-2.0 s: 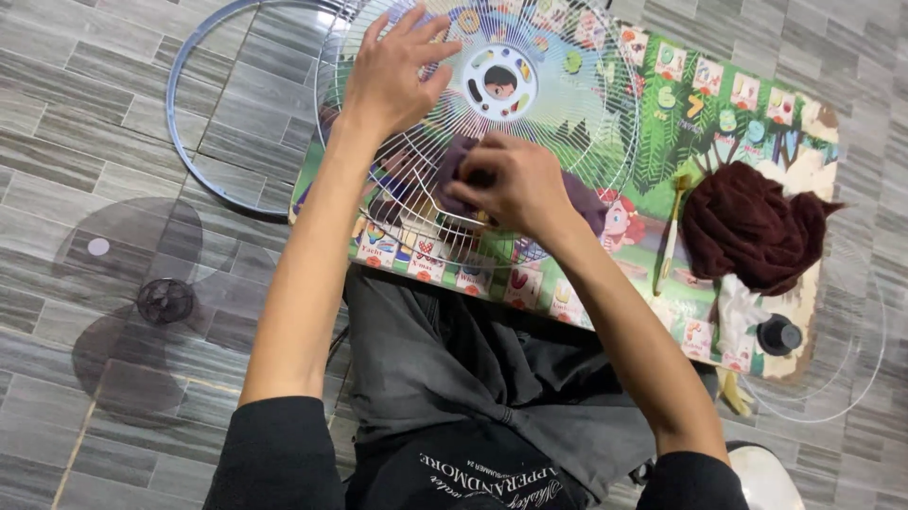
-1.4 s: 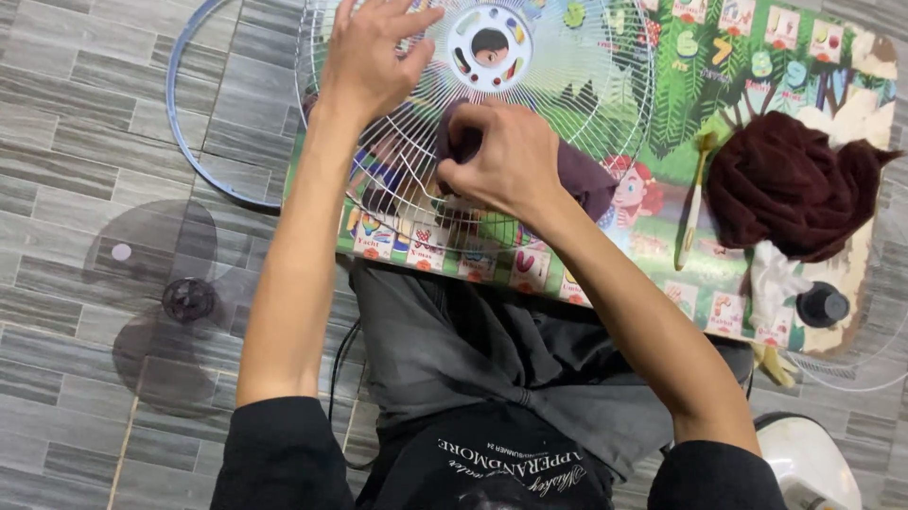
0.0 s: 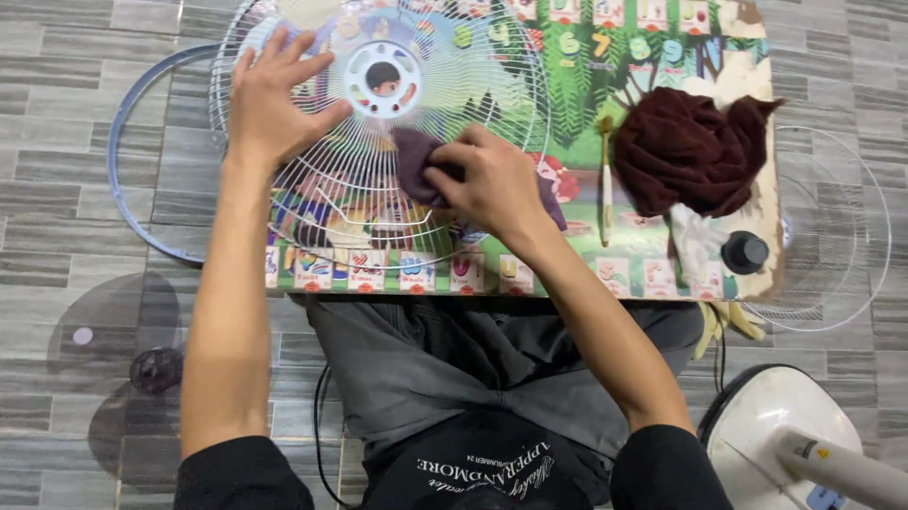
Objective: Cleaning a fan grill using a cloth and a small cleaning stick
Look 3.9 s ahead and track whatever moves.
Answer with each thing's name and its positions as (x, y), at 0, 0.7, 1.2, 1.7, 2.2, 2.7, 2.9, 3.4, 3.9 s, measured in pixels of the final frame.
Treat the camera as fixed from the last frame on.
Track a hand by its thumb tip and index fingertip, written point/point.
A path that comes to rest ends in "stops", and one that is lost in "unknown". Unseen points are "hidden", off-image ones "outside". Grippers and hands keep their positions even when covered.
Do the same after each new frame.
white wire fan grill with holed hub: (382, 88) (382, 102) (374, 100) (349, 121) (354, 117) (354, 117) (354, 117) (361, 137) (357, 125)
purple cloth: (447, 170) (438, 187) (516, 171) (521, 180) stops
yellow and white toothbrush: (606, 181) (606, 181) (606, 181) (582, 190) (566, 240) (621, 269) (615, 261) (454, 239) (465, 240)
left hand: (346, 111)/(333, 58) (349, 120)/(334, 70) (344, 120)/(323, 72) (324, 142)/(300, 93) (517, 252)/(526, 227) (548, 245)/(544, 214) (537, 266)/(534, 233) (422, 258)/(354, 208) (427, 250)/(340, 207)
right hand: (435, 176)/(438, 160) (397, 192)/(400, 181) (534, 139)/(531, 124) (570, 216)/(593, 204) (575, 261)/(575, 254) (626, 302)/(636, 283) (622, 291)/(632, 271) (468, 254)/(451, 236) (480, 240)/(459, 221)

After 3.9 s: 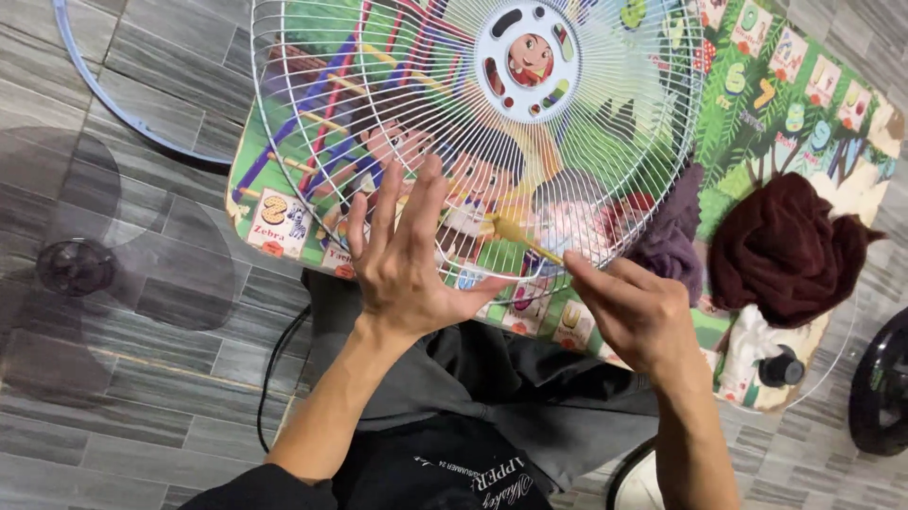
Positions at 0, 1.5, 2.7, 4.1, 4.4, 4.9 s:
white wire fan grill with holed hub: (514, 74) (511, 77) (509, 88) (521, 91) stops
yellow and white toothbrush: (548, 254) (500, 210) (496, 208) (490, 196) (510, 195) (504, 216)
left hand: (520, 272)/(437, 180) (531, 268)/(422, 201) (530, 271)/(421, 206) (540, 274)/(441, 207) (538, 275)/(443, 206) (533, 272)/(436, 206)
right hand: (579, 277)/(568, 249) (558, 251)/(532, 223) (554, 246)/(535, 214) (597, 192)/(566, 184) (613, 201)/(590, 194) (596, 201)/(575, 197)

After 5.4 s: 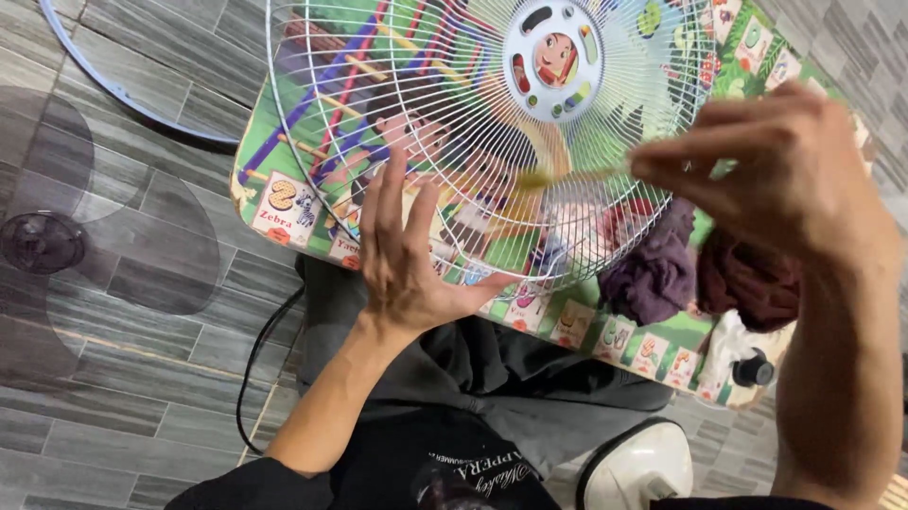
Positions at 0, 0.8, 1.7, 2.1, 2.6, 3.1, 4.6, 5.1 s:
yellow and white toothbrush: (589, 174) (540, 206) (552, 221) (532, 228) (539, 225) (547, 241) (547, 264) (726, 165)
left hand: (527, 261)/(431, 184) (520, 267)/(419, 179) (519, 270)/(428, 184) (517, 272)/(424, 183) (519, 269)/(424, 187) (520, 271)/(427, 184) (519, 267)/(427, 179) (498, 261)/(457, 194)
right hand: (637, 183)/(633, 181) (593, 189)/(597, 187) (591, 228)/(585, 212) (578, 230)/(574, 221) (585, 221)/(582, 211) (597, 221)/(595, 227) (590, 258)/(582, 252) (733, 194)/(746, 173)

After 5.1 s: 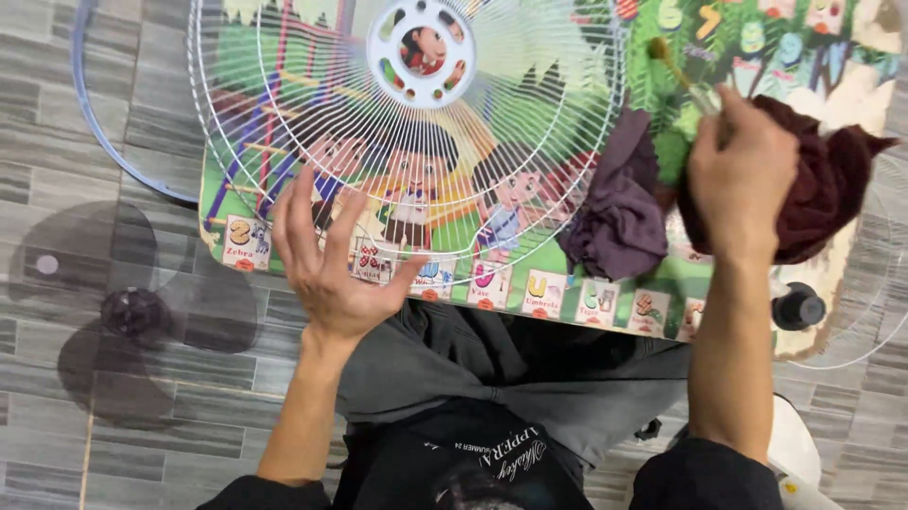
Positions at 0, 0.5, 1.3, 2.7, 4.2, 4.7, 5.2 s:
white wire fan grill with holed hub: (418, 65) (404, 48) (404, 59) (412, 69) (413, 91) (405, 85) (408, 94)
purple cloth: (617, 205) (615, 192) (507, 131) (499, 147) (511, 179) (498, 135) (480, 145)
yellow and white toothbrush: (695, 91) (684, 110) stops
left hand: (429, 247)/(366, 194) (428, 243)/(405, 237) (439, 254)/(417, 245) (439, 247)/(419, 245) (439, 253)/(426, 246) (438, 247)/(425, 239) (441, 246)/(424, 236)
right hand: (712, 120)/(723, 93) (614, 233)/(651, 220) (476, 160)/(462, 148) (446, 197)/(440, 188) (486, 159)/(479, 140) (424, 206)/(426, 193) (415, 209)/(392, 189)

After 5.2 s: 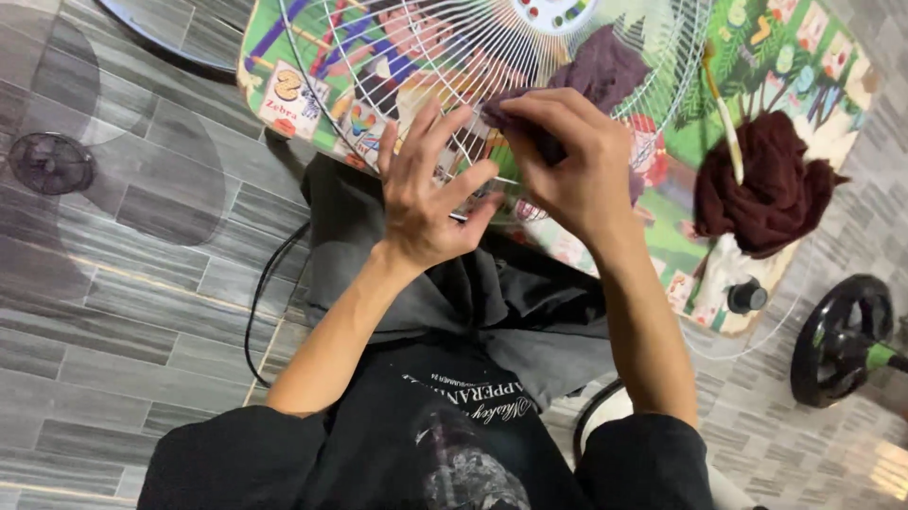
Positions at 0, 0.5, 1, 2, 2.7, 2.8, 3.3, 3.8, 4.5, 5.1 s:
white wire fan grill with holed hub: (531, 25) outside (549, 2) outside outside outside outside outside outside outside
purple cloth: (589, 92) (564, 81) (554, 80) (555, 67) (540, 70) (541, 70) (543, 69) (545, 57) (544, 72) (537, 70)
right hand: (514, 134)/(509, 104) (495, 135)/(483, 123) (508, 135)/(490, 131) (544, 119)/(514, 111) (531, 118)/(504, 117) (520, 139)/(497, 138) (526, 134)/(503, 130) (531, 107)/(514, 109) (536, 126)/(502, 131) (528, 124)/(497, 127)

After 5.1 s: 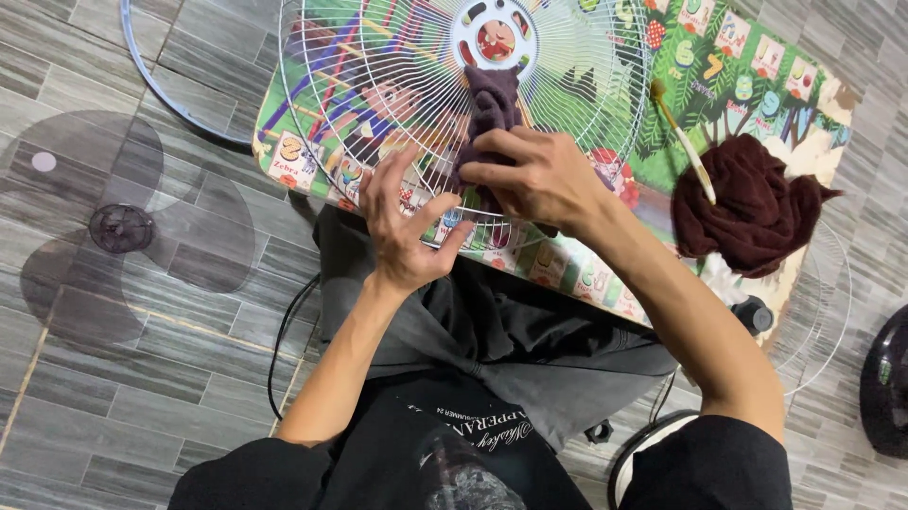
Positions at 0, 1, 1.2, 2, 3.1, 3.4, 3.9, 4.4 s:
white wire fan grill with holed hub: (485, 51) (507, 50) (506, 38) (506, 38) (505, 14) (517, 27) stops
purple cloth: (488, 122) (873, 204) (883, 304) (640, 354) (527, 275) (508, 261) (504, 264) (496, 240)
left hand: (477, 218)/(459, 199) (448, 232)/(418, 176) (475, 269)/(452, 244) (724, 447)/(731, 449) (406, 24)/outside (427, 61)/outside (419, 61)/outside (422, 64)/outside
right hand: (489, 165)/(465, 171) outside (907, 323)/outside (624, 378)/(619, 385) (519, 242)/(546, 221) (466, 225)/(511, 192) (455, 236)/(508, 198) (460, 228)/(495, 179)

